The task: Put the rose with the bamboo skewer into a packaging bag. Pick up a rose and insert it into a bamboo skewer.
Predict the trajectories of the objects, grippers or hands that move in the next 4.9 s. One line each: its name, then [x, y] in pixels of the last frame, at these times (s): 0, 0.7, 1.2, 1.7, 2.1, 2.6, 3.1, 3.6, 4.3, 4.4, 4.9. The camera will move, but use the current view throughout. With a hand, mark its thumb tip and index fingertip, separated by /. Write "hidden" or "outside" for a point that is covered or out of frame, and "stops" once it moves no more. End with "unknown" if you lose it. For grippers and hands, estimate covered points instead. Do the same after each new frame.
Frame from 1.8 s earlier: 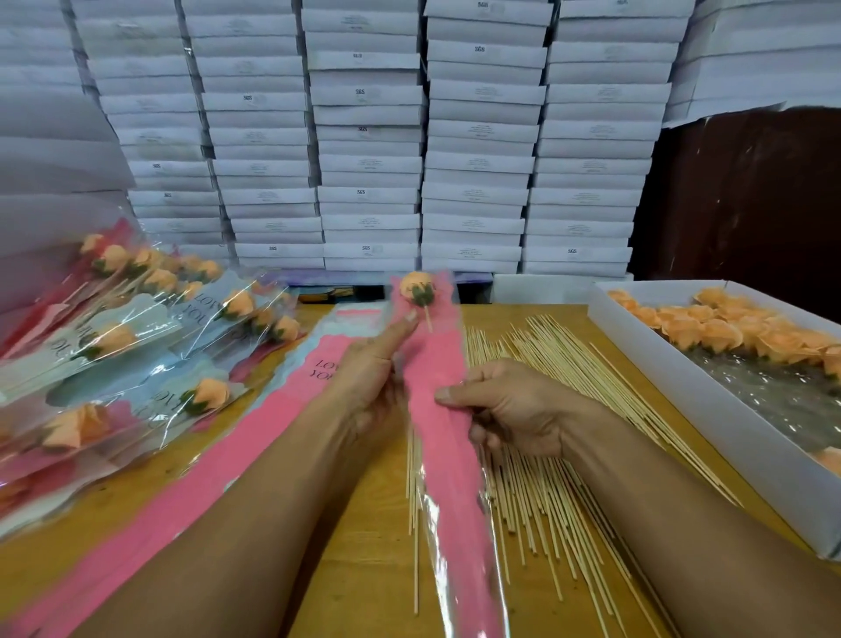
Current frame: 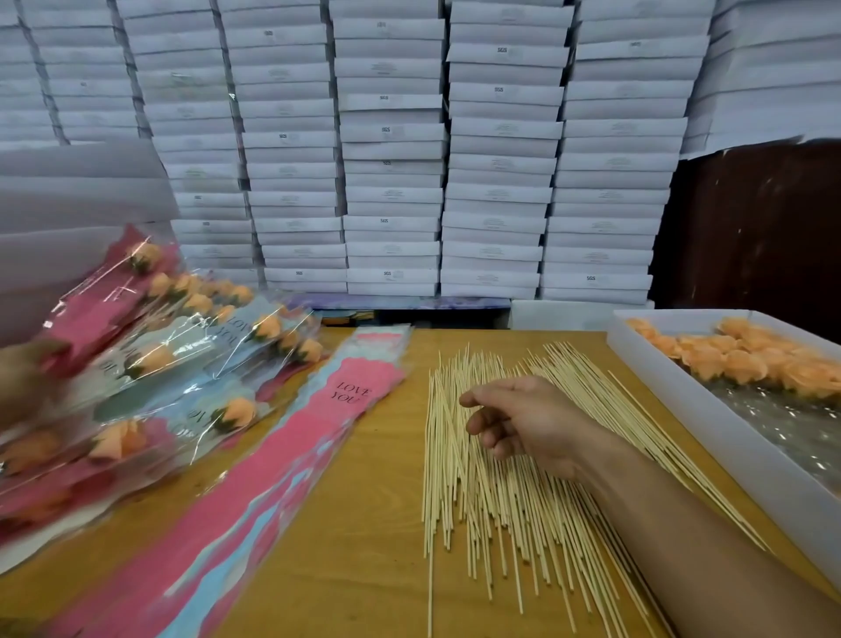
orange rose head: outside outside outside outside outside outside outside [548, 387] [514, 374] stops

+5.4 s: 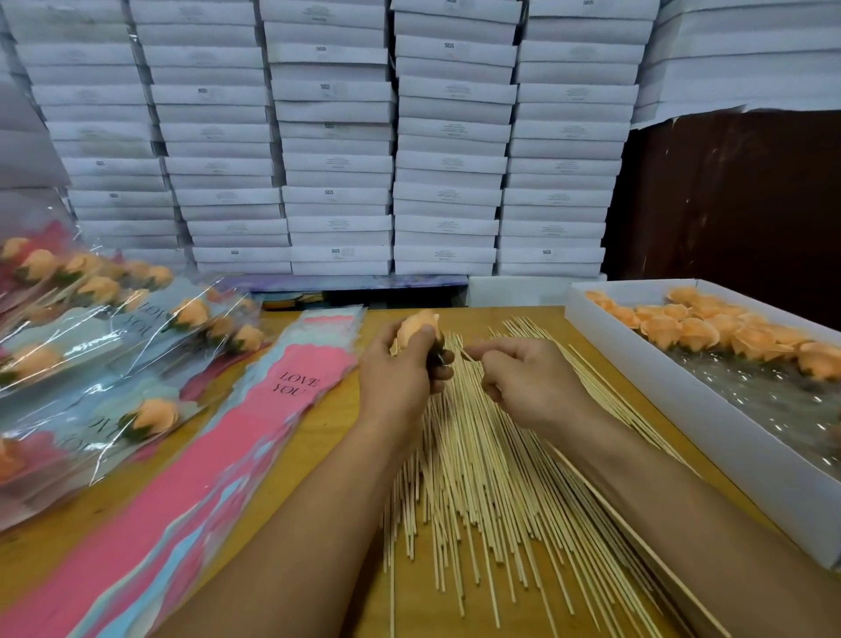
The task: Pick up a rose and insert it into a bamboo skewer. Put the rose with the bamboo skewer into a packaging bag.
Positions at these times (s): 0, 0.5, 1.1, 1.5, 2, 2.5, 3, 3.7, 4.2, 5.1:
orange rose head: [419, 333] [393, 305] [401, 300] [403, 298] [399, 297] [398, 311] [419, 312] [455, 309] [453, 314] [519, 291]
bamboo skewer: [565, 460] [503, 429] [501, 436] [498, 435] [493, 434] [500, 435] [508, 438] [514, 424] [514, 426] [542, 443]
pink LOVE YOU packaging sleeve: [204, 467] [204, 467] [204, 467] [204, 467] [204, 467] [204, 467] [204, 467] [224, 501] [225, 501] [420, 412]
left hand: [427, 329]/[427, 318] [390, 295]/[411, 308] [402, 293]/[415, 303] [404, 292]/[413, 299] [401, 294]/[407, 298] [400, 312]/[390, 308] [402, 304]/[396, 299] [319, 384]/[299, 390] [294, 384]/[290, 388] [453, 403]/[464, 350]
right hand: [484, 355]/[459, 343] [449, 373]/[418, 338] [437, 365]/[408, 304] [439, 362]/[409, 303] [440, 364]/[409, 304] [440, 369]/[413, 322] [448, 363]/[429, 320] [481, 357]/[458, 356] [480, 360]/[456, 361] [463, 350]/[496, 348]

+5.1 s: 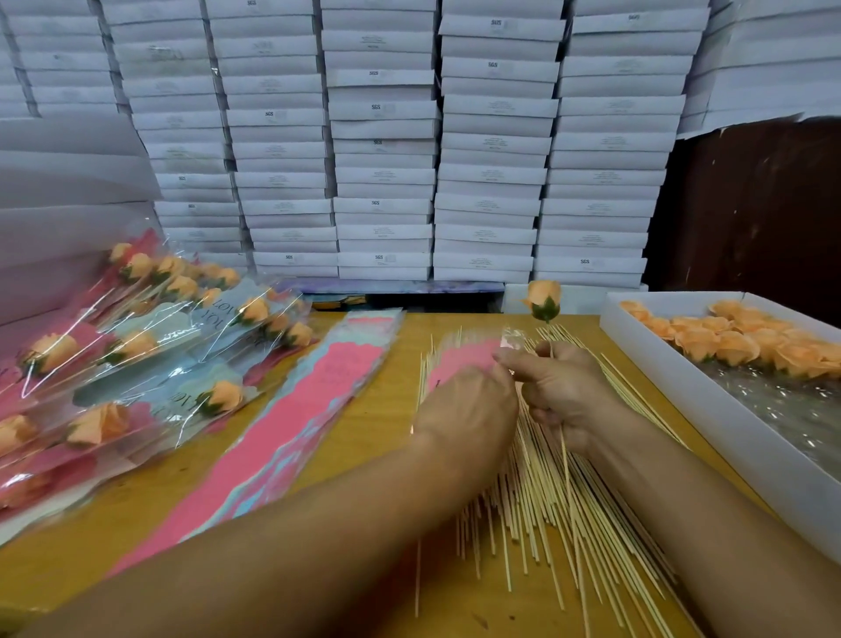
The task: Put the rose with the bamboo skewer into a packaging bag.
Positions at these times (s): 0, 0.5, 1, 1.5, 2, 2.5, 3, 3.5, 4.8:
orange rose head: [544, 299] [515, 309] [520, 315] [524, 320] [504, 325] [525, 311] [559, 231] [519, 254] [479, 297]
bamboo skewer: [562, 441] [568, 438] [570, 451] [569, 453] [556, 457] [565, 404] [525, 338] [487, 376] [468, 450]
pink LOVE YOU packaging sleeve: [447, 395] [466, 501] [483, 491] [475, 492] [474, 510] [423, 520] [415, 530] [416, 523] [449, 520]
left hand: [480, 399]/[492, 351] [473, 315]/[448, 312] [469, 369]/[452, 328] [453, 367]/[452, 356] [441, 355]/[444, 354] [458, 374]/[457, 373] [478, 405]/[477, 400] [470, 390]/[473, 383] [466, 366]/[469, 364]
right hand: [491, 351]/[523, 350] [493, 381]/[518, 371] [487, 388]/[515, 379] [485, 393]/[515, 382] [473, 401]/[500, 391] [534, 347]/[526, 351] [545, 278]/[528, 277] [501, 302]/[486, 306] [511, 307]/[487, 328]

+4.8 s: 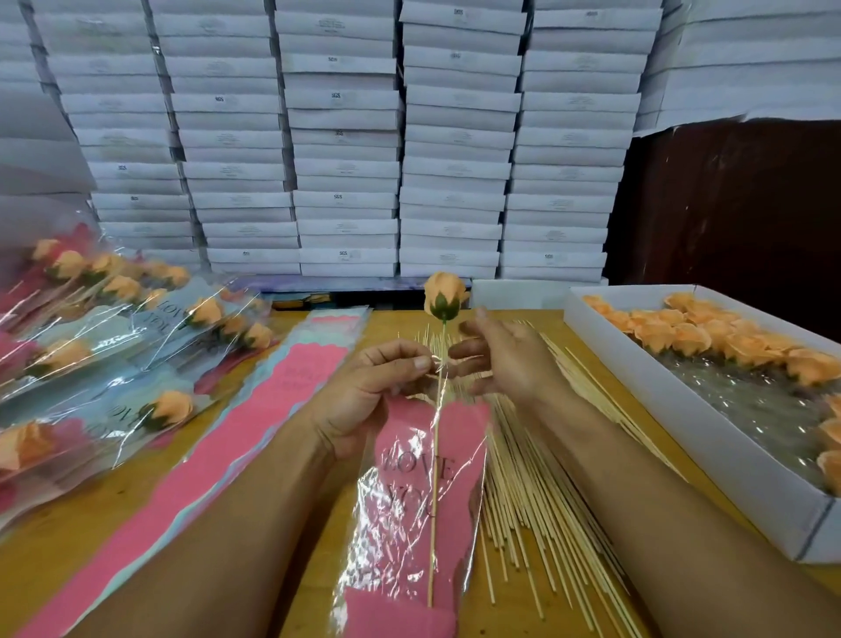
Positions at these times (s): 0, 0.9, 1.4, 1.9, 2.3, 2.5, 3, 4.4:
orange rose head: [444, 295] [454, 349] [444, 369] [453, 378] [459, 380] [490, 358] [478, 315] [483, 270]
bamboo skewer: [436, 454] [429, 479] [439, 477] [429, 484] [435, 469] [461, 447] [461, 385] [465, 323]
pink LOVE YOU packaging sleeve: [410, 546] [406, 534] [422, 532] [409, 530] [408, 531] [424, 508] [430, 471] [426, 431]
left hand: [432, 368]/[435, 365] [442, 373]/[439, 371] [428, 356]/[429, 353] [429, 350]/[432, 348] [433, 343]/[420, 324] [461, 361]/[466, 382] [464, 412]/[472, 403] [446, 394]/[452, 378]
right hand: [477, 305]/[454, 327] [453, 332]/[443, 335] [433, 342]/[427, 356] [430, 348]/[433, 372] [454, 338]/[460, 343] [490, 321]/[489, 326] [518, 300]/[534, 304] [440, 368]/[442, 378]

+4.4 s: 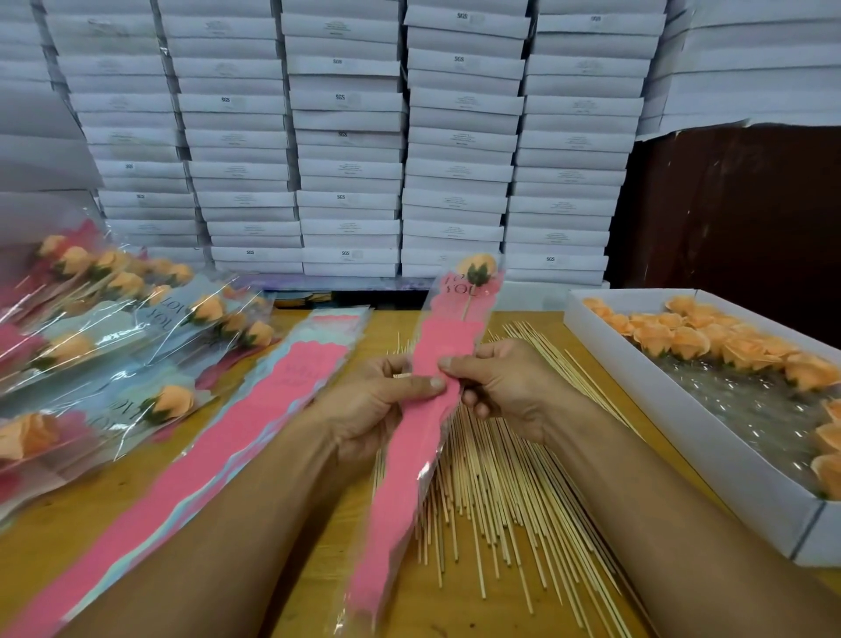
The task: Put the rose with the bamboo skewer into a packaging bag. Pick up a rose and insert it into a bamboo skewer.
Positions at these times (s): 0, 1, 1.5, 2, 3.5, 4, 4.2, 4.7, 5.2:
orange rose head: [478, 270] [91, 152] [38, 217] [69, 247] stops
pink LOVE YOU packaging sleeve: [420, 428] [6, 248] outside [49, 280] stops
orange rose head: outside outside outside outside outside hidden hidden hidden [528, 336]
left hand: [442, 392]/[449, 376] [36, 268]/[32, 256] outside [196, 268]/[205, 259] unknown
right hand: [437, 366]/[439, 377] [461, 346]/[450, 369] [458, 351]/[449, 372] [453, 370]/[454, 389] unknown

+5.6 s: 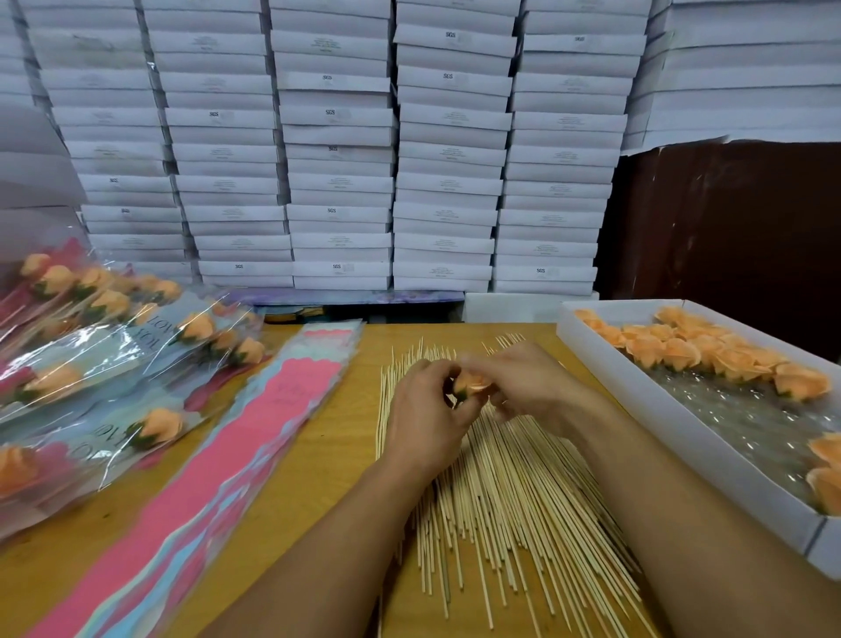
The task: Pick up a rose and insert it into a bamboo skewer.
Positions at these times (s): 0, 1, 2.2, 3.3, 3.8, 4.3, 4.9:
orange rose head: [470, 383] [458, 371] [417, 351] [415, 352] [402, 352] [368, 356] [455, 349]
bamboo skewer: hidden [538, 469] [526, 481] [521, 514] [592, 444] [491, 443] [487, 524]
left hand: [480, 389]/[469, 378] [463, 381]/[455, 391] [419, 348]/[426, 348] [416, 345]/[423, 343] [402, 348]/[416, 356] [366, 352]/[369, 350] [445, 344]/[440, 336]
right hand: [459, 353]/[463, 387] [506, 392]/[490, 392] [450, 390]/[436, 380] [482, 400]/[483, 420] [548, 388]/[548, 408] [510, 467]/[534, 496] [442, 438]/[446, 452]

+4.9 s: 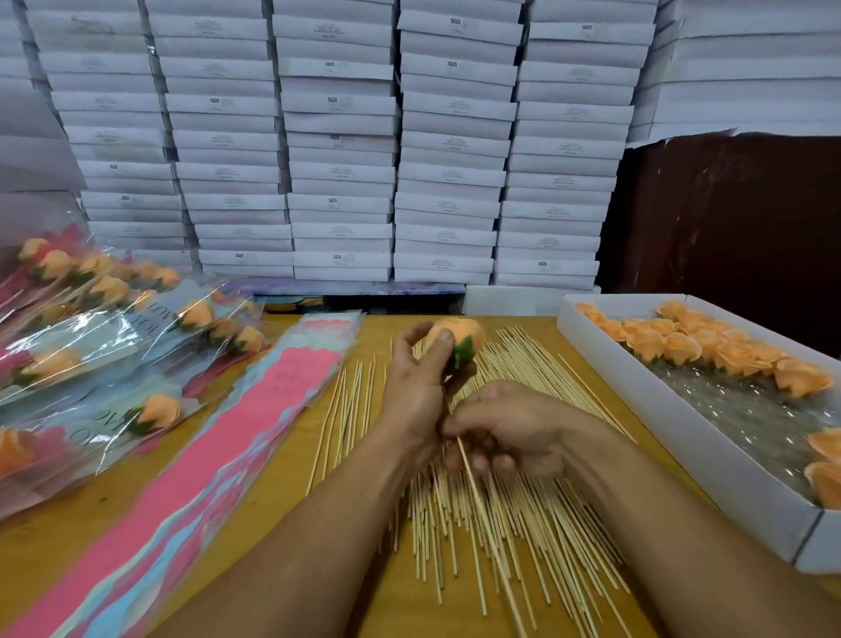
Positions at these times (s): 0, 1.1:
orange rose head: [455, 339] [400, 331]
bamboo skewer: [484, 513] [518, 477]
left hand: [445, 334]/[440, 326] [395, 324]/[399, 318]
right hand: [441, 428]/[444, 441] [462, 415]/[409, 349]

